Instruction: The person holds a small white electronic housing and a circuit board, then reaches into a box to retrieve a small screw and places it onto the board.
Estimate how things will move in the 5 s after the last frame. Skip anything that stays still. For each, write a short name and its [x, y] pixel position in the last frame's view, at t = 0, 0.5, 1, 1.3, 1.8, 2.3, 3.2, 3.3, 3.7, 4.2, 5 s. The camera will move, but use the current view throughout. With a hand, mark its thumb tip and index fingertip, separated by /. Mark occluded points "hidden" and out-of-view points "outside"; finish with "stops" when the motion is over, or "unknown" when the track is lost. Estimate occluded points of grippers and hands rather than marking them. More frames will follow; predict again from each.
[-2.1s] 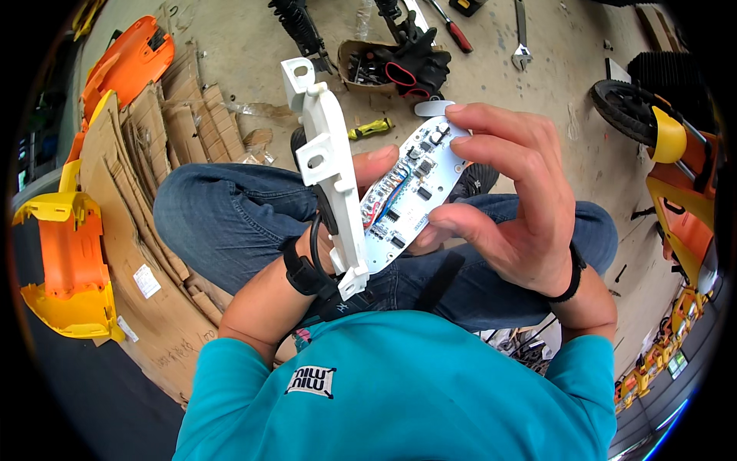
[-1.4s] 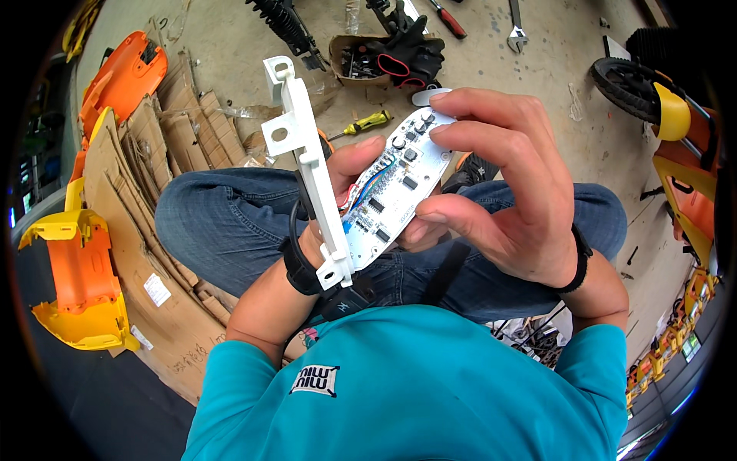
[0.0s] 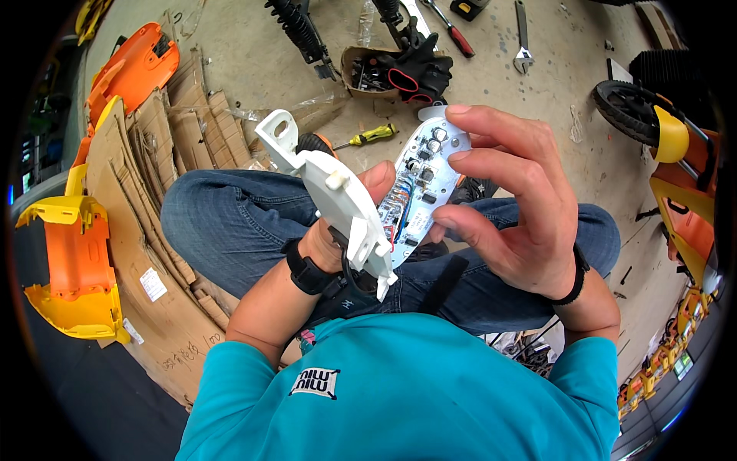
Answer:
white plastic housing with wired circuit board: [389, 205] [390, 215] [394, 215] [404, 218] [376, 191] [381, 197] [385, 195] [387, 192] [386, 185] [373, 187] [377, 187]
left hand: [361, 162]/[434, 162] [374, 179]/[428, 165] [381, 169]/[437, 178] [382, 181]/[444, 195] [362, 135]/[436, 155] [368, 148]/[439, 161] [379, 144]/[444, 167] [376, 141]/[446, 166] [381, 133]/[451, 175] [372, 135]/[442, 173] [375, 136]/[446, 175]
right hand: [448, 215]/[464, 159] [451, 204]/[465, 156] [451, 202]/[464, 161] [454, 204]/[464, 163] [445, 205]/[457, 157] [450, 197]/[465, 152] [450, 195]/[465, 146] [458, 188]/[471, 140] [555, 73]/[554, 54] [497, 112]/[501, 102] [492, 109]/[495, 99]

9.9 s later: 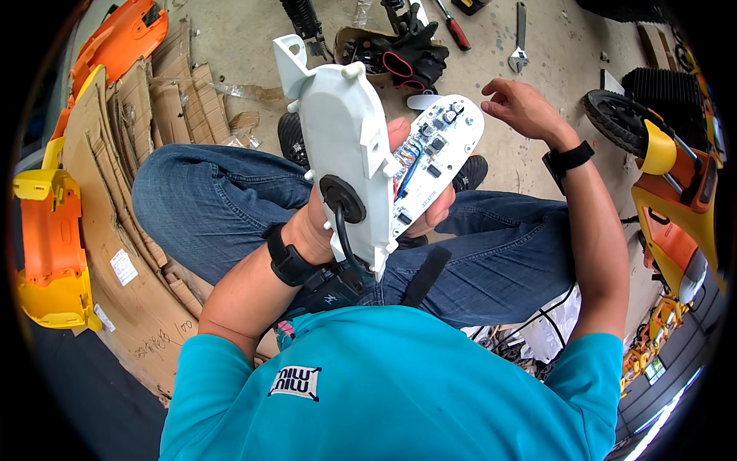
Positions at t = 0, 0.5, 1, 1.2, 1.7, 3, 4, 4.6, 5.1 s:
white plastic housing with wired circuit board: [382, 167] [383, 167] [384, 167] [383, 167] [383, 168] [383, 180] [379, 170] [331, 105] [351, 111]
left hand: [369, 112]/[452, 156] [374, 111]/[456, 156] [378, 109]/[461, 151] [380, 108]/[462, 153] [381, 108]/[463, 154] [376, 113]/[463, 171] [379, 110]/[455, 167] [319, 57]/[391, 129] [328, 77]/[408, 130]

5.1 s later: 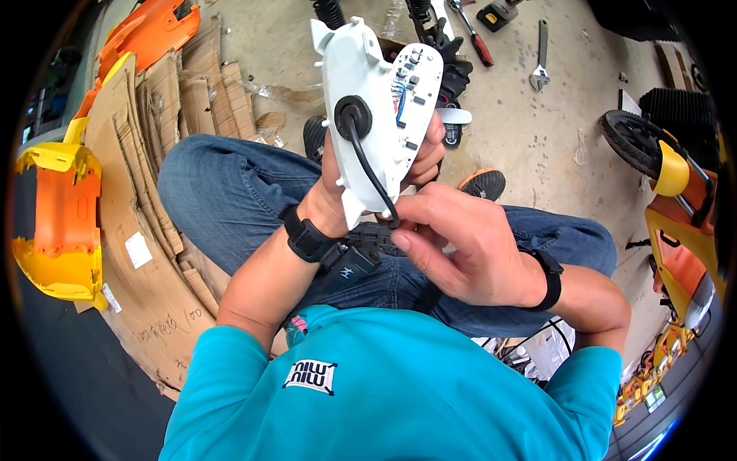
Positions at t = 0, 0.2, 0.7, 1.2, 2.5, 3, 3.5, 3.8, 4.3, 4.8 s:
white plastic housing with wired circuit board: [382, 115] [400, 126] [421, 135] [400, 127] [396, 146] [391, 146] [392, 143] [390, 145] [386, 162] [388, 161]
left hand: [363, 82]/[433, 137] [402, 114]/[453, 156] [425, 129]/[464, 179] [390, 85]/[444, 176] [383, 95]/[436, 194] [386, 99]/[430, 198] [395, 98]/[433, 193] [384, 96]/[450, 173] [379, 104]/[475, 151] [371, 104]/[463, 172]
right hand: [405, 243]/[395, 213] [395, 264]/[378, 218] [378, 282]/[361, 194] [387, 286]/[363, 217] [459, 205]/[488, 205] [453, 208]/[487, 212] [454, 203]/[490, 208] [452, 206]/[488, 210] [448, 226]/[472, 224] [450, 230]/[475, 225]

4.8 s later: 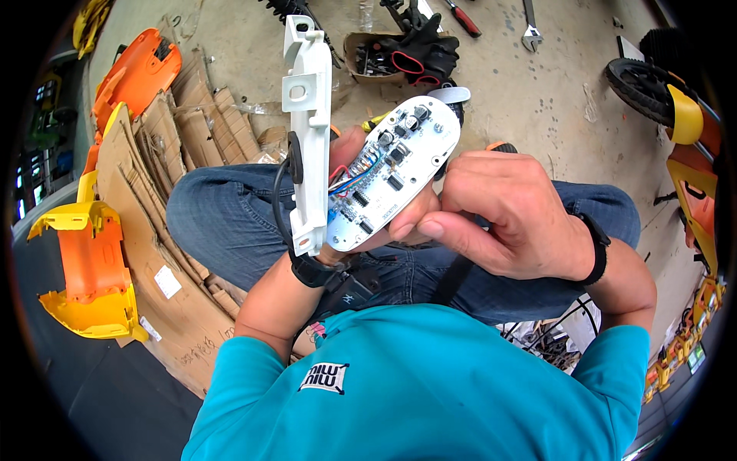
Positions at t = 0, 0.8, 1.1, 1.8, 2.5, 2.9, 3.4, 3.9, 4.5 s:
white plastic housing with wired circuit board: [351, 171] [356, 168] [358, 168] [361, 165] [376, 164] [400, 148] [410, 121] [404, 116] [417, 132]
left hand: [325, 116]/[433, 166] [331, 121]/[435, 153] [334, 120]/[437, 148] [334, 117]/[437, 141] [368, 135]/[438, 168] [387, 170]/[446, 128] [432, 181]/[442, 165] [415, 172]/[425, 141] [427, 169]/[444, 138]
right hand: [431, 230]/[461, 219] [433, 220]/[456, 211] [433, 217]/[455, 208] [434, 215]/[459, 203] [439, 214]/[454, 204] [447, 200]/[467, 196] [451, 170]/[476, 179] [450, 159]/[466, 167] [439, 177]/[450, 177]

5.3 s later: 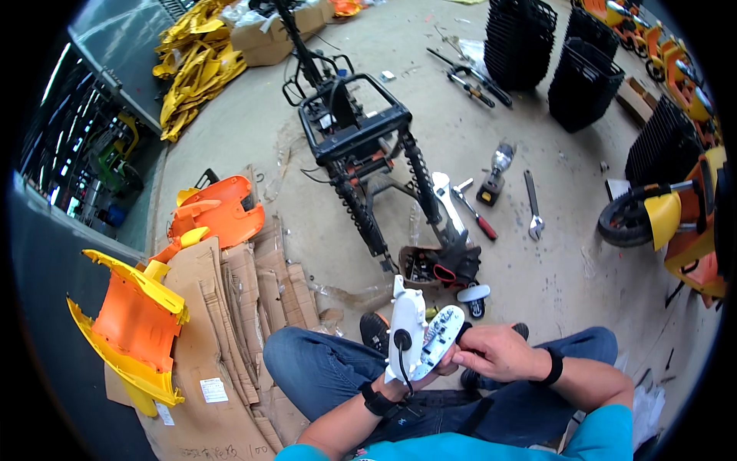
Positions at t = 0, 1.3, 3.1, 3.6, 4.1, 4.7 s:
white plastic housing with wired circuit board: [423, 337] [420, 343] [405, 326] stops
left hand: [421, 325]/[444, 362] [413, 320]/[441, 363] [392, 307]/[430, 345] stops
right hand: [456, 360]/[469, 355] [456, 364]/[470, 359] [622, 363]/[618, 387] [630, 360]/[624, 398] [622, 368]/[611, 400] [619, 373]/[604, 401]

